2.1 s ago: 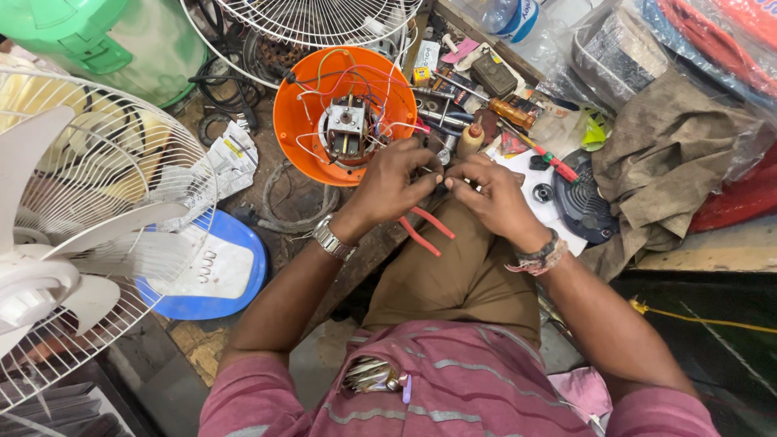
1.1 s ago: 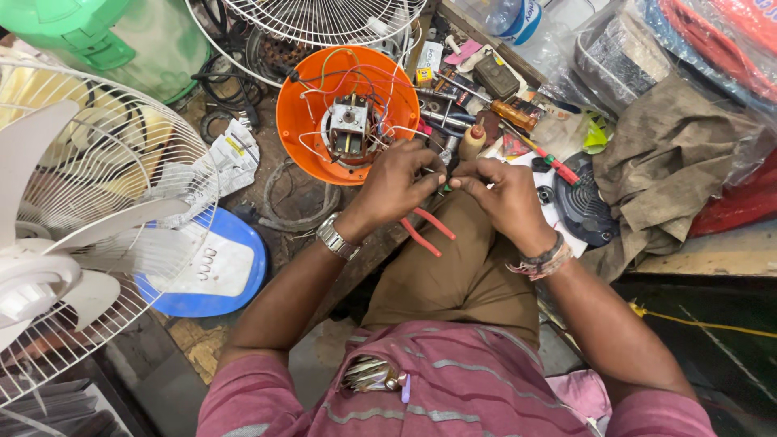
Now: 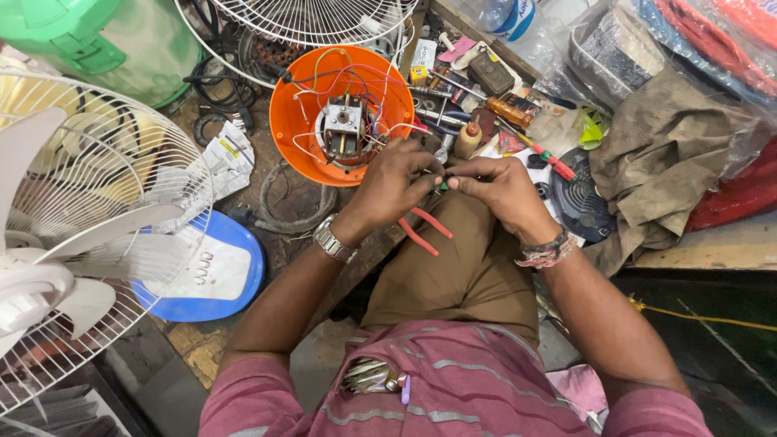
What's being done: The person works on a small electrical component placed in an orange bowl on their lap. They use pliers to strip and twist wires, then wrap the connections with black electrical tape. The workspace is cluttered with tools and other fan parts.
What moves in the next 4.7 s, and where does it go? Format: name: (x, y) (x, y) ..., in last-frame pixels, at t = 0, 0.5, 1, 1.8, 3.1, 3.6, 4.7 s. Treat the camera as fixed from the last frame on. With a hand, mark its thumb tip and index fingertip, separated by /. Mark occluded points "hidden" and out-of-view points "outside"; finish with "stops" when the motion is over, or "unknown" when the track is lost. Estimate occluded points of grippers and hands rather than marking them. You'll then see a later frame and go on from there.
left hand: (436, 181)/(434, 174) (433, 177)/(430, 168) (431, 172)/(429, 165) (416, 191)/(415, 183) (364, 150)/(370, 142) (358, 147)/(368, 138) (357, 146)/(368, 134)
right hand: (450, 184)/(447, 173) (448, 185)/(445, 169) (443, 178)/(447, 165) (433, 198)/(435, 189) (397, 154)/(398, 140) (394, 158)/(396, 140) (393, 177)/(395, 128)

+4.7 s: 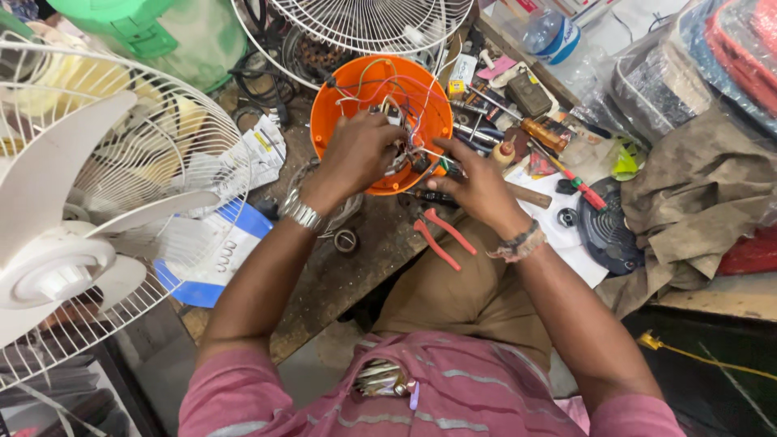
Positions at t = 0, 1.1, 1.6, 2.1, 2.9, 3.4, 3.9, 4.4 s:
black-handled screwdriver: (441, 197) (441, 197) (441, 197) (441, 197) (441, 197) (441, 197) (444, 198) (459, 182)
left hand: (393, 149)/(405, 139) (419, 210)/(402, 189) (396, 207)/(378, 190) (417, 196)/(403, 191) (413, 192)/(400, 188) (408, 193)/(393, 185) (393, 168)/(384, 172) (394, 155)/(390, 149)
right hand: (426, 184)/(434, 137) (410, 138)/(419, 134) (390, 128)/(396, 119) (413, 158)/(427, 156) (404, 145)/(415, 137) (491, 131)/(479, 123) (459, 197)/(445, 184) (457, 197)/(462, 171)

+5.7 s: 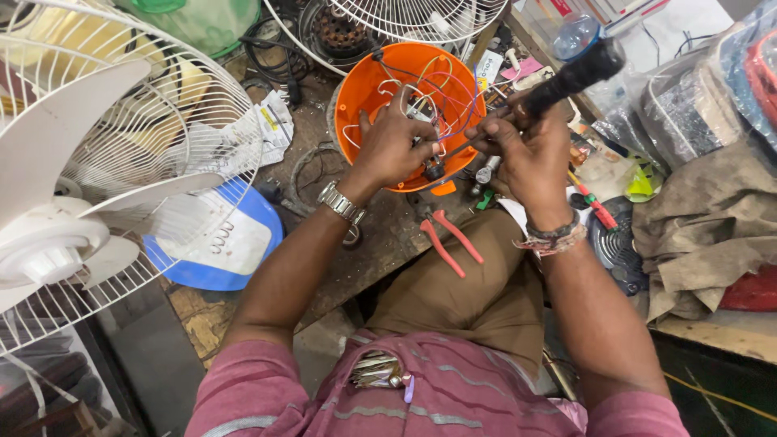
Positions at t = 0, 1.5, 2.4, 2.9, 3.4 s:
red-handled pliers: (444, 235) (444, 235) (400, 273) (372, 257) (376, 247)
black-handled screwdriver: (534, 101) (477, 214) (444, 202) stops
left hand: (437, 153)/(434, 142) (395, 226)/(392, 215) (327, 239)/(325, 238) (326, 227)/(324, 227) (336, 230)/(335, 224)
right hand: (495, 120)/(516, 101) (519, 235)/(515, 211) (413, 291)/(416, 282) (383, 285)/(383, 267) (387, 275)/(385, 261)

